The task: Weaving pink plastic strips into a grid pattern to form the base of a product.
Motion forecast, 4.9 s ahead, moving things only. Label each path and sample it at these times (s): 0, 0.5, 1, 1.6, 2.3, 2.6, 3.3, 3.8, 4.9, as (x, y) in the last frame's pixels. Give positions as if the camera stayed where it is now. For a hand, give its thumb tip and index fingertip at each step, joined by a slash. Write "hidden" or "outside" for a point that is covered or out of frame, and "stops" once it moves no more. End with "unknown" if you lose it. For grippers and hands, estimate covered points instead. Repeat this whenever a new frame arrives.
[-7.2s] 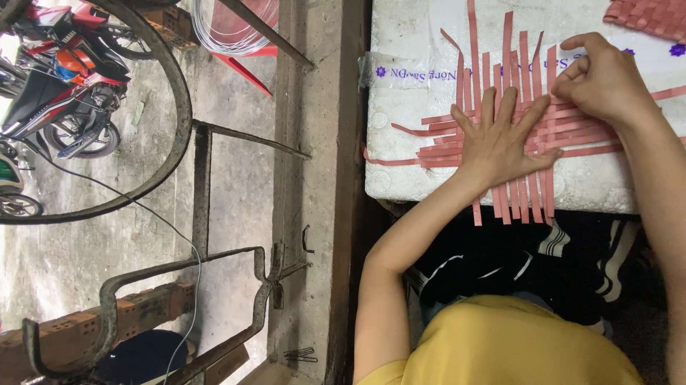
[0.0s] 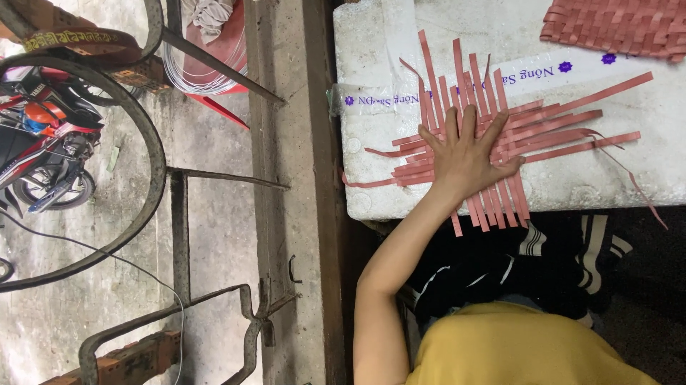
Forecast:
pink plastic strip: hidden hidden hidden (506, 80) (503, 91) (504, 93) (483, 83) (476, 88) (501, 91)

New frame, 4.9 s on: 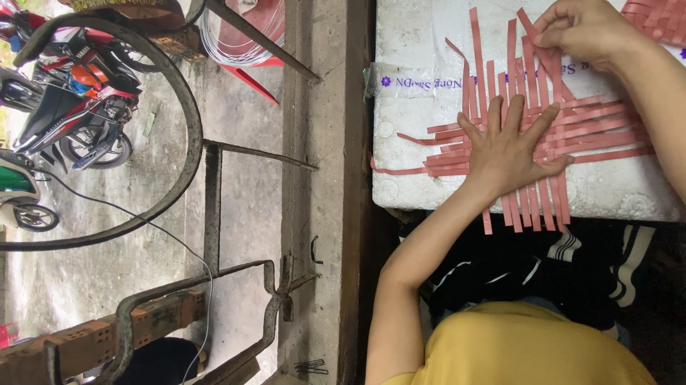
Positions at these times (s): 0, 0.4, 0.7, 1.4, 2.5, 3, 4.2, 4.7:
right hand: (536, 43)/(532, 36) (533, 46)/(523, 36) (533, 46)/(522, 39) (542, 50)/(525, 34) (516, 64)/(517, 56) (520, 60)/(515, 74) (526, 75)/(510, 57) (526, 74)/(528, 59)

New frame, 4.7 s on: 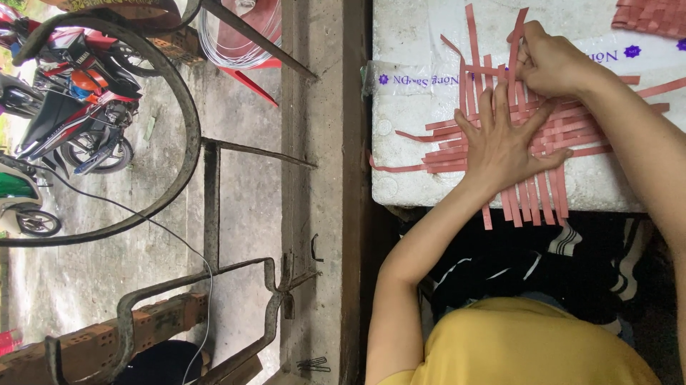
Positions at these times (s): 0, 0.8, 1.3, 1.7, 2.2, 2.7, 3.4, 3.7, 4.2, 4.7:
pink plastic strip: (549, 77) (548, 80) (541, 88) (539, 86) (538, 81) (539, 69) stops
right hand: (522, 70)/(523, 54) (490, 86)/(491, 68) (489, 60)/(494, 53) (492, 52)/(493, 48) (501, 50)/(496, 44) (518, 56)/(488, 59) (513, 74)/(493, 56) (504, 77)/(500, 68) (510, 75)/(513, 78) (508, 60)/(513, 70)

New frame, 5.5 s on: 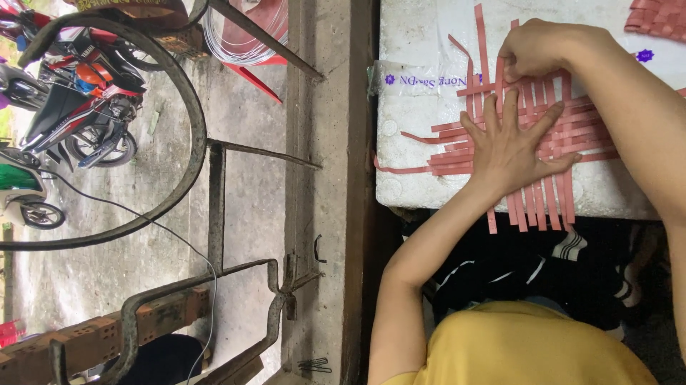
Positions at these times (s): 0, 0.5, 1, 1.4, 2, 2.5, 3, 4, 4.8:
pink plastic strip: (543, 75) (545, 74) (545, 72) (539, 72) (528, 56) (530, 58) (536, 73) (549, 96) (544, 100)
left hand: (577, 158)/(560, 100) (575, 161)/(556, 103) (575, 158)/(557, 109) (576, 157)/(559, 105) (576, 162)/(556, 107) (579, 158)/(560, 100) (579, 161)/(559, 98) (579, 157)/(536, 88) (506, 116)/(493, 86)
right hand: (510, 77)/(515, 80) (483, 91)/(486, 75) (477, 82)/(477, 77) (480, 78)/(475, 79) (488, 84)/(473, 94) (574, 31)/(560, 21) (570, 56)/(552, 56) (575, 95)/(559, 92) (561, 167)/(561, 97)

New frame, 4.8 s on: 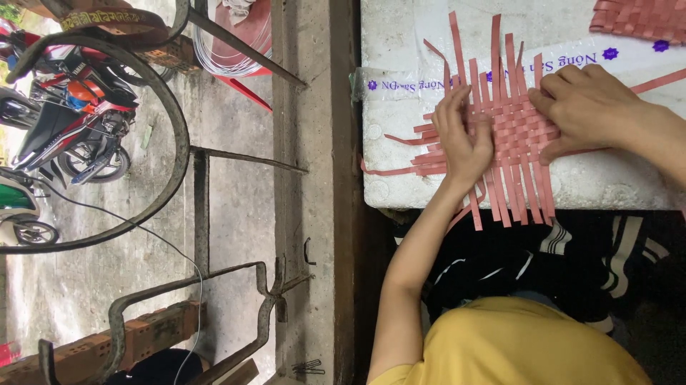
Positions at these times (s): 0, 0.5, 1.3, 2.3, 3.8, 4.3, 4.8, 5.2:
pink plastic strip: (520, 99) (519, 101) (518, 100) (520, 100) (526, 101) (532, 99) stops
left hand: (482, 116)/(467, 88) (452, 183)/(439, 127) (457, 176)/(452, 110) (448, 165)/(468, 103) (527, 141)/(522, 99) (527, 138)/(518, 97) (528, 132)/(515, 91) (527, 132)/(524, 95)
right hand: (539, 163)/(535, 96) (540, 162)/(540, 99) (541, 163)/(534, 94) (539, 163)/(510, 97) (539, 171)/(532, 89) (561, 86)/(559, 90) (557, 86)/(553, 95) (568, 89)/(562, 96)

